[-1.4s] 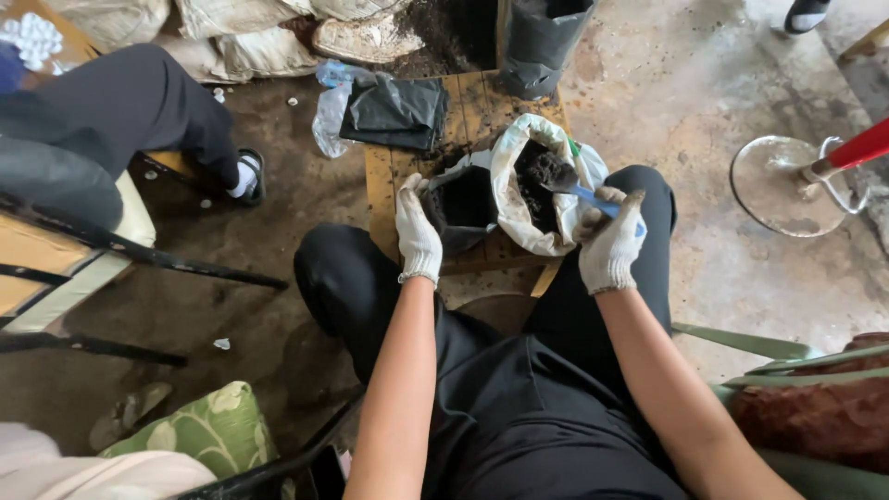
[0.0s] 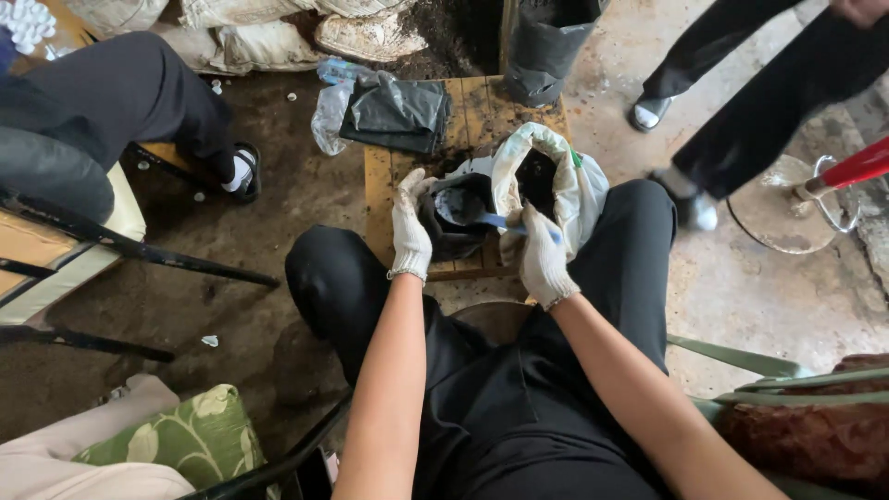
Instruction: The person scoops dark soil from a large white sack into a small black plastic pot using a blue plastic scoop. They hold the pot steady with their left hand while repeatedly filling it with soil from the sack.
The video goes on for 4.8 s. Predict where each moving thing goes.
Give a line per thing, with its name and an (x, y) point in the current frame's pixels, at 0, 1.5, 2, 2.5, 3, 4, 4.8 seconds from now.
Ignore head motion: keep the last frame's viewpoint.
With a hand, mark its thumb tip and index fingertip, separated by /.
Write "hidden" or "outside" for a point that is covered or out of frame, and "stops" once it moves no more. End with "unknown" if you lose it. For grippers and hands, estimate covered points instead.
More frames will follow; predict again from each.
blue plastic scoop: (488, 218) (493, 225) (494, 202) (493, 219) (501, 224) (566, 194) (570, 215)
left hand: (405, 187)/(422, 169) (396, 190)/(419, 169) (399, 191)/(421, 171) (402, 186)/(419, 172) (408, 177)/(419, 170) (413, 202)/(410, 187) (407, 199)/(417, 183)
right hand: (526, 208)/(511, 223) (518, 199)/(510, 216) (520, 180)/(510, 207) (526, 198)/(518, 218) (523, 209)/(515, 228) (573, 191)/(560, 197) (595, 199)/(573, 210)

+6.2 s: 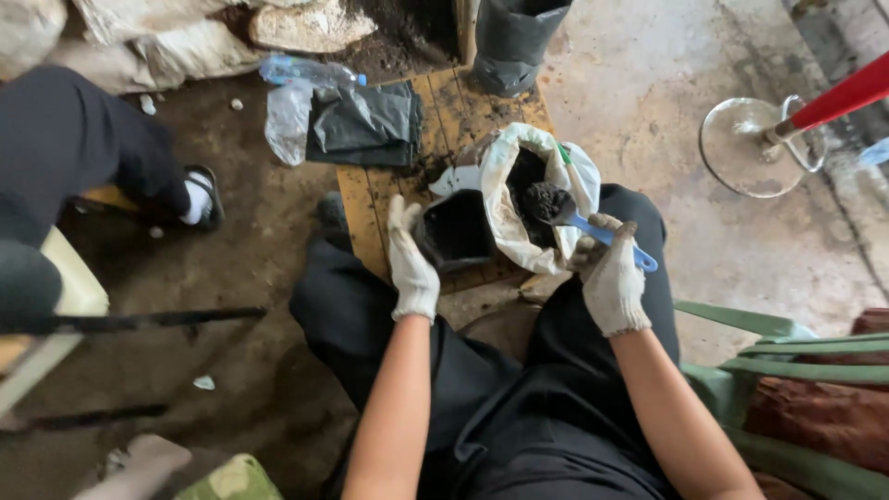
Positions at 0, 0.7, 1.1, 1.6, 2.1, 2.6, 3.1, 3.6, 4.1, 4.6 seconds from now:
blue plastic scoop: (583, 225) (491, 259) (520, 225) (507, 206) (516, 210) (510, 209) (493, 212) (492, 222) (495, 218) (497, 228)
left hand: (401, 224)/(394, 197) (373, 222)/(381, 196) (376, 218)/(385, 193) (373, 218)/(381, 193) (373, 220)/(383, 189) (369, 222)/(384, 192) (371, 218)/(379, 187) (376, 221)/(384, 189) (374, 223)/(386, 190) (364, 228)/(379, 196)
right hand: (629, 220)/(592, 214) (496, 273)/(477, 254) (542, 215)/(528, 220) (516, 191)/(502, 201) (531, 188)/(521, 193) (519, 192)/(507, 200) (500, 197)/(488, 205) (504, 202)/(496, 213) (516, 200)/(499, 207) (525, 202)/(502, 208)

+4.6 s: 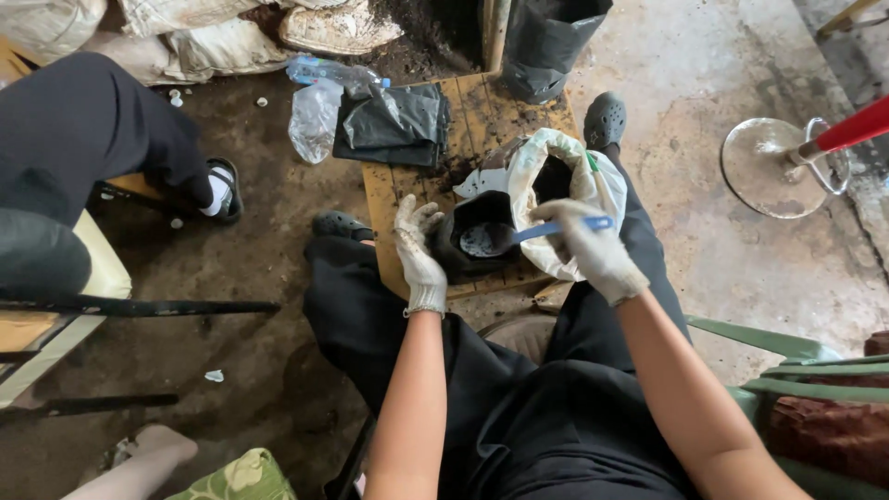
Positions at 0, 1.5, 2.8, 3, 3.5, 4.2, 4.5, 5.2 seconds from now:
blue plastic scoop: (529, 233) (529, 248) (514, 226) (522, 230) (617, 208) (622, 215) (627, 214) (613, 222)
left hand: (392, 230)/(407, 199) (395, 229)/(411, 198) (428, 223)/(433, 189) (423, 220)/(434, 189) stops
right hand: (559, 208)/(534, 214) (566, 184)/(544, 210) (545, 204)/(530, 217) (558, 202)/(547, 216) (647, 184)/(627, 212) (622, 178)/(623, 222) (651, 172)/(634, 205) (662, 195)/(636, 212)

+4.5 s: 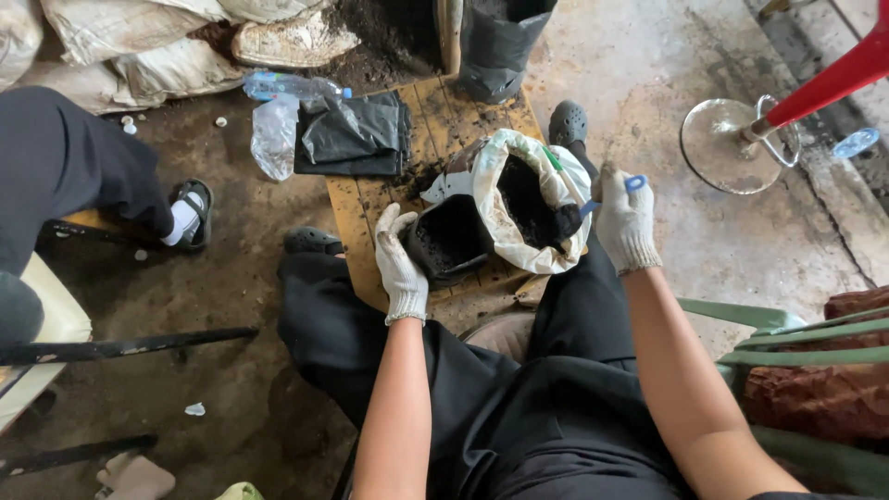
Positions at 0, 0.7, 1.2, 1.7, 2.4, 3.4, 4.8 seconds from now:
blue plastic scoop: (590, 207) (579, 215) (570, 192) (576, 194) (573, 178) (562, 174) (543, 201)
right hand: (609, 164)/(597, 198) (623, 186)/(601, 203) (575, 200)/(563, 195) (594, 184)/(576, 207) (592, 169)/(572, 196) (572, 148)/(543, 162) (548, 196)/(540, 222)

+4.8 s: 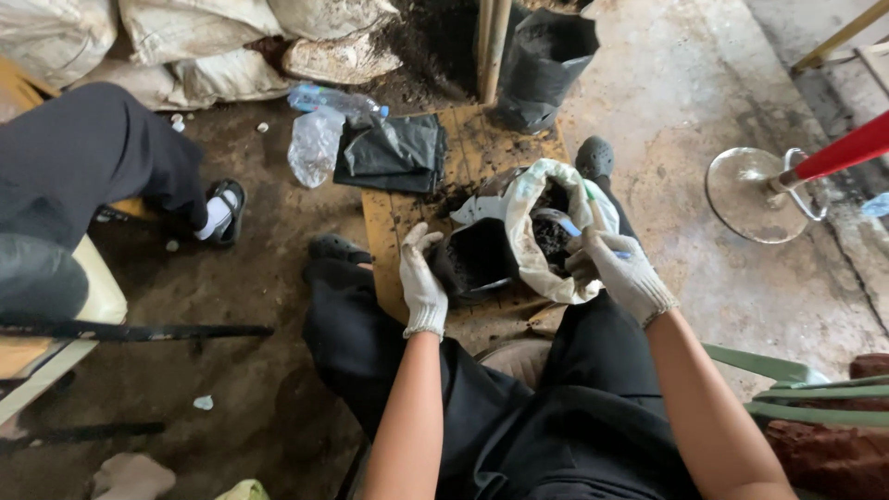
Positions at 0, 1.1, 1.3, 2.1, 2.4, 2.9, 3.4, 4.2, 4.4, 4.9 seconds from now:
blue plastic scoop: (571, 228) (538, 201) (543, 201) (562, 201) (569, 201) hidden hidden (587, 228) (596, 229) (608, 220)
white soil sack: (558, 229) (551, 232) (549, 229) (552, 221) (554, 229) (558, 231) (570, 235) (572, 234) (580, 228) (584, 232)
left hand: (405, 245)/(422, 223) (403, 245)/(419, 223) (402, 243)/(419, 222) (399, 243)/(419, 223) (402, 244)/(420, 223) (405, 244)/(424, 224) (407, 245)/(423, 226) (411, 236)/(425, 216) (483, 185)/(468, 172) (553, 191)/(536, 177)
right hand: (577, 224)/(566, 247) (544, 198)/(540, 178) (542, 189)/(542, 188) (553, 202)/(559, 209) (576, 213)/(583, 220) (560, 215)/(560, 194) (584, 234)/(587, 223) (615, 253)/(603, 223) (624, 253)/(611, 225) (635, 255)/(624, 227)

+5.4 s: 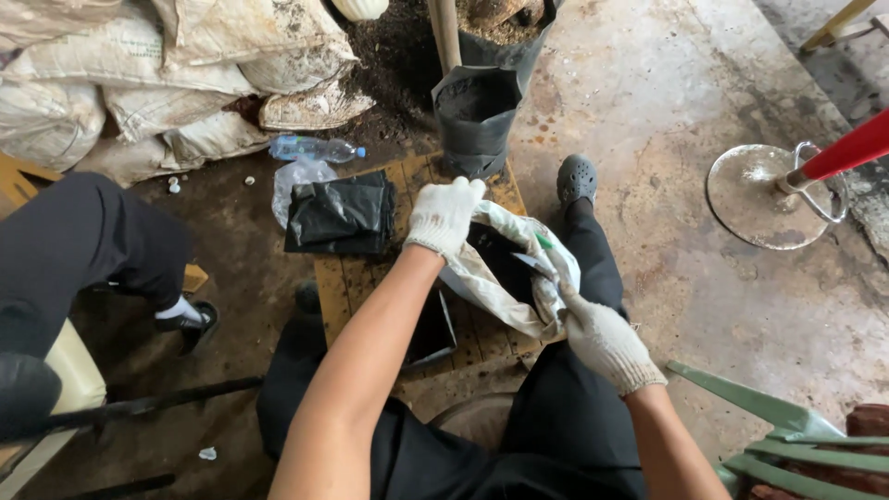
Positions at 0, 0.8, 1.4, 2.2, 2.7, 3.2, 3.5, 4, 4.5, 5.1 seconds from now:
blue plastic scoop: (539, 268) (500, 272) (464, 279) (461, 285) (481, 275) (498, 266) (507, 262) (476, 278) (453, 296) (445, 303)
white soil sack: (510, 268) (487, 249) (453, 251) (467, 254) (477, 254) (469, 248) stops
left hand: (464, 200)/(471, 195) (417, 193)/(426, 186) (375, 198)/(382, 190) (512, 213)/(502, 211) (507, 214)/(507, 181) (334, 267)/(325, 248) (330, 318)/(332, 303) (351, 327)/(355, 304) stops
right hand: (563, 315)/(558, 280) (529, 319)/(522, 288) (500, 321)/(487, 285) (490, 328)/(479, 295) (534, 280)/(535, 269) (525, 280)/(522, 252) (511, 273)/(503, 271) (475, 297)/(469, 271) (469, 323)/(463, 296) (483, 338)/(456, 302)

